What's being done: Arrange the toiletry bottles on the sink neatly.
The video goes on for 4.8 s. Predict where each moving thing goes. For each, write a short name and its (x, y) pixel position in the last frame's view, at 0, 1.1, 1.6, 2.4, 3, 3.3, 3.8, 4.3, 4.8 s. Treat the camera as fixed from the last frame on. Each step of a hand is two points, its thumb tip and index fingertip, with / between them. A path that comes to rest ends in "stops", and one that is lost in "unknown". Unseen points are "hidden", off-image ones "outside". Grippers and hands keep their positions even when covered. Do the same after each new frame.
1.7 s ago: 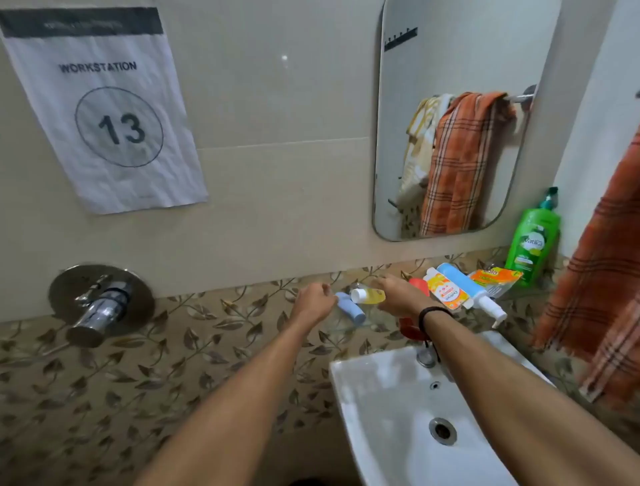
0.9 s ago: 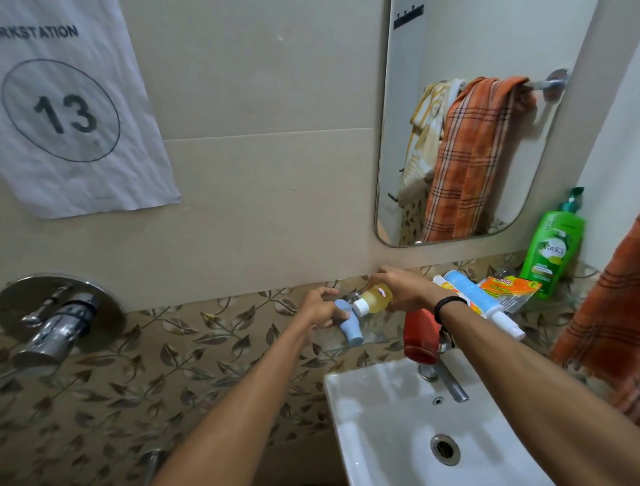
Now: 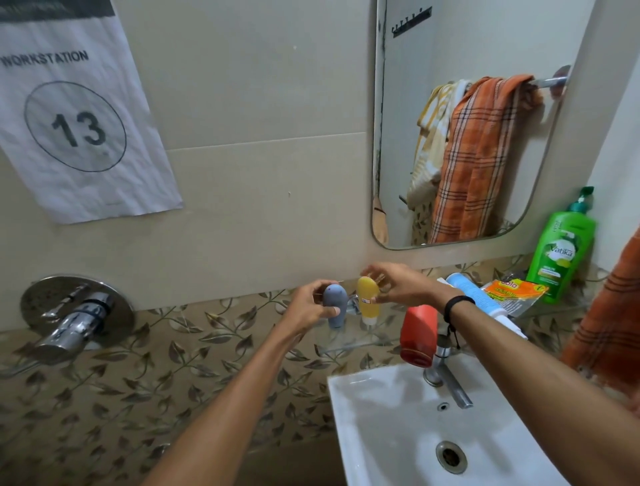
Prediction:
small yellow squeeze bottle: (368, 299) (382, 299) stops
red shampoo bottle: (419, 334) (419, 332) (437, 317) (431, 278) stops
light blue bottle with white pump: (478, 299) (478, 299) (478, 299) (478, 299) (479, 298) (488, 298) (494, 287) (489, 275) (484, 272)
left hand: (334, 315)/(336, 290) (349, 280)/(345, 251) (392, 294)/(408, 279) (450, 335)/(436, 295) (438, 341)/(443, 317) (484, 345)/(482, 309) (504, 328)/(477, 285) (501, 299)/(478, 271) (496, 293)/(475, 272)
right hand: (372, 301)/(363, 278) (408, 331)/(406, 303) (451, 333)/(434, 305) (440, 255)/(429, 239) (498, 322)/(508, 303) (521, 331)/(519, 313) (508, 263)/(505, 251) (501, 255)/(492, 239) (525, 310)/(537, 304)

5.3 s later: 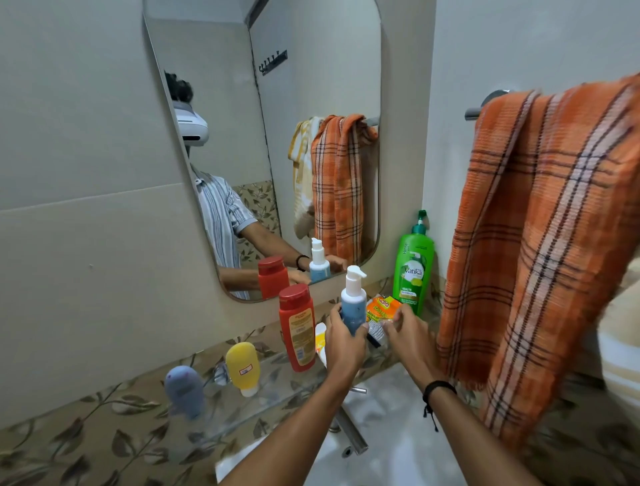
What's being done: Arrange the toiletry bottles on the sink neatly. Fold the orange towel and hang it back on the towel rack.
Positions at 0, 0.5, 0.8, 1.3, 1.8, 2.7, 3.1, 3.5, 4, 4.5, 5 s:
orange plaid towel: (535, 246) (535, 246) (535, 246) (535, 246) (535, 246) (535, 246) (535, 248) (544, 276) (563, 436) outside outside
left hand: (366, 325)/(344, 304) (367, 330)/(346, 308) (366, 331)/(345, 309) (368, 330)/(350, 309) (369, 331)/(347, 306) (458, 319)/(431, 287) (488, 256)/(497, 252) (497, 277)/(502, 262) (583, 355)/(550, 291) (595, 467)/(591, 452) (607, 476)/outside
right hand: (387, 324)/(398, 324) (386, 281)/(441, 262) (391, 287)/(441, 259) (403, 294)/(443, 264) (392, 296)/(447, 268) (511, 244)/(534, 226) (555, 212)/(635, 170) (578, 253)/(570, 266) (604, 348)/(614, 353) outside outside

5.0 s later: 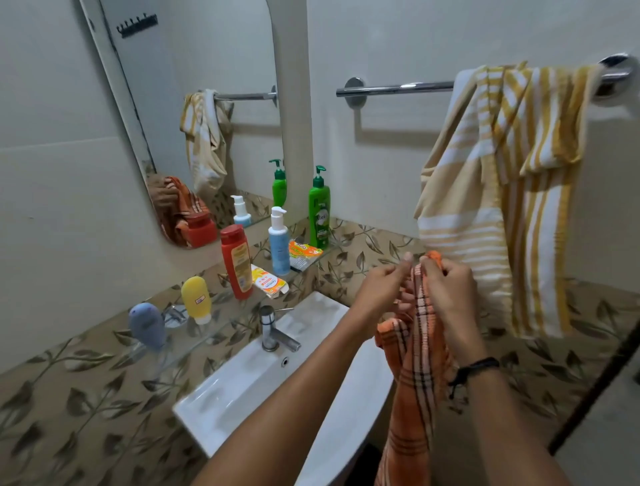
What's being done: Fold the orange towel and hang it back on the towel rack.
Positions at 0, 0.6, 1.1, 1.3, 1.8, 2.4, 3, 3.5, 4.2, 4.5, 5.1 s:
orange plaid towel: (415, 366) (453, 421) (491, 482) (495, 485) outside outside (546, 485) (556, 485) outside outside outside
left hand: (411, 252)/(417, 279) (456, 313)/(456, 323) (471, 366)/(474, 353) (494, 388)/(494, 372) (537, 455)/(563, 449) (571, 442)/(586, 446) (610, 414)/(619, 419) (575, 461)/(551, 450) (565, 409)/(548, 432) (595, 431)/(600, 451) (592, 425)/(605, 451)
right hand: (427, 257)/(427, 284) (450, 326)/(460, 351) (482, 404)/(476, 403) (505, 419)/(493, 403) (585, 469)/(570, 454) outside (620, 423)/(620, 411) outside outside outside (614, 465)/(612, 461)

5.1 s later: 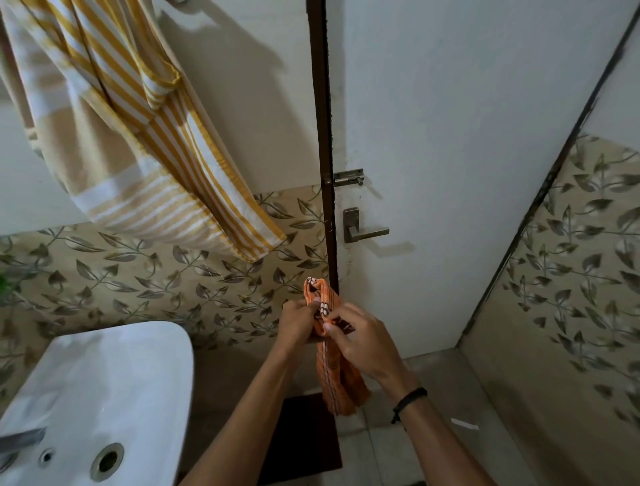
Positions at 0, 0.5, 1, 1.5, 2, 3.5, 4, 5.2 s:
orange plaid towel: (335, 356) (345, 382) (352, 388) (357, 329) (361, 341) (356, 374) (361, 333) (367, 320)
left hand: (315, 301)/(326, 313) (312, 303)/(302, 293) (318, 312)/(317, 309) (323, 276)/(334, 276) (336, 265)/(339, 251) (332, 297)/(320, 279) (342, 308)/(327, 293) (340, 297)/(334, 264)
right hand: (324, 325)/(325, 322) (342, 330)/(340, 328) (370, 320)/(359, 316) (390, 295)/(389, 290) (376, 303)/(383, 278) (384, 316)/(380, 314) (394, 295)/(387, 289) (396, 284)/(387, 269)

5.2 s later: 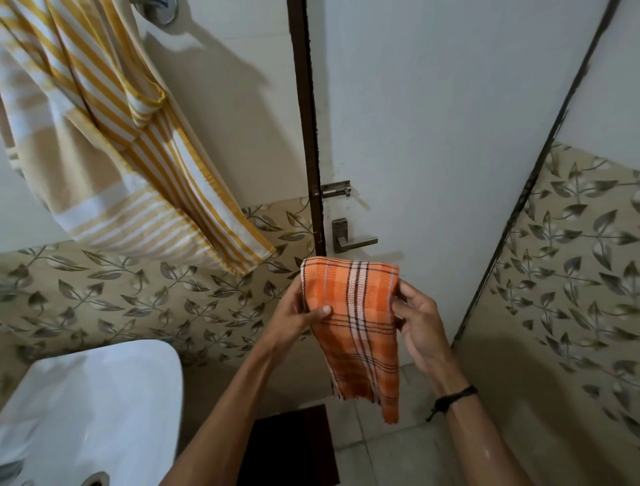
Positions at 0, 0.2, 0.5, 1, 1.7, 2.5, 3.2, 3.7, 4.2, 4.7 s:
orange plaid towel: (358, 331) (359, 339) (345, 346) (352, 331) (374, 336) (361, 332) (368, 326) (362, 296) (330, 301) (285, 269)
left hand: (331, 308)/(324, 276) (328, 303)/(318, 270) (320, 293)/(310, 283) (317, 296)/(311, 271) (330, 293)/(319, 264) (322, 262)/(318, 245) (358, 276)/(331, 244) (346, 266)/(344, 229) (294, 251)/(304, 239) (176, 203)/(214, 214)
right hand: (385, 294)/(376, 279) (400, 284)/(387, 276) (386, 293)/(402, 279) (390, 288)/(395, 271) (401, 282)/(405, 260) (400, 269)/(393, 260) (383, 245)/(382, 238) (342, 239)/(337, 231) (352, 252)/(347, 243) (307, 193)/(296, 182)

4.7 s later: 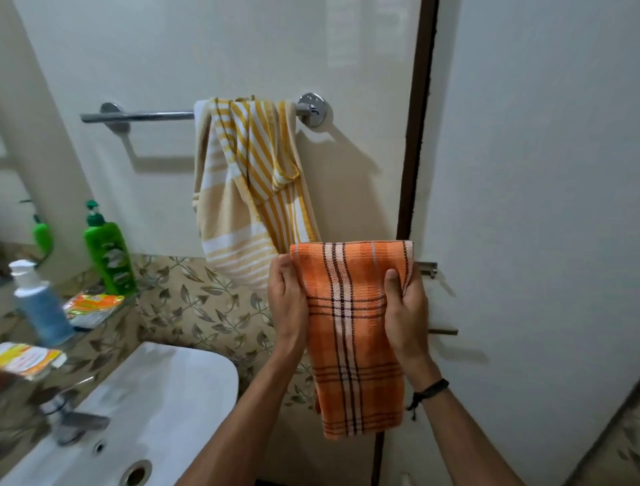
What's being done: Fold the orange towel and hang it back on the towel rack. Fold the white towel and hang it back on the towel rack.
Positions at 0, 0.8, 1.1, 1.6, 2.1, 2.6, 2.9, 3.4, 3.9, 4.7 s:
orange plaid towel: (353, 333) (233, 255) (164, 180) (143, 140) (159, 179) (165, 179) (167, 176) (159, 175) (152, 166) (152, 166)
white and yellow striped towel: (250, 190) (250, 190) (250, 190) (250, 190) (250, 190) (250, 190) (206, 178) (227, 193) (236, 193) (370, 315)
left hand: (284, 254)/(308, 269) (148, 187)/(164, 206) (60, 85)/(77, 97) (67, 45)/(72, 56) (131, 76)/(143, 101) (145, 83)/(150, 116) (142, 81)/(149, 115) (173, 83)/(176, 102) (228, 117)/(239, 128) (355, 258)/(371, 261)
right hand: (389, 270)/(382, 258) (246, 179)/(260, 165) (160, 83)/(172, 80) (151, 61)/(153, 43) (166, 82)/(161, 73) (128, 107)/(178, 127) (143, 127)/(192, 118) (224, 118)/(212, 99) (235, 160)/(220, 139) (406, 260)/(443, 241)

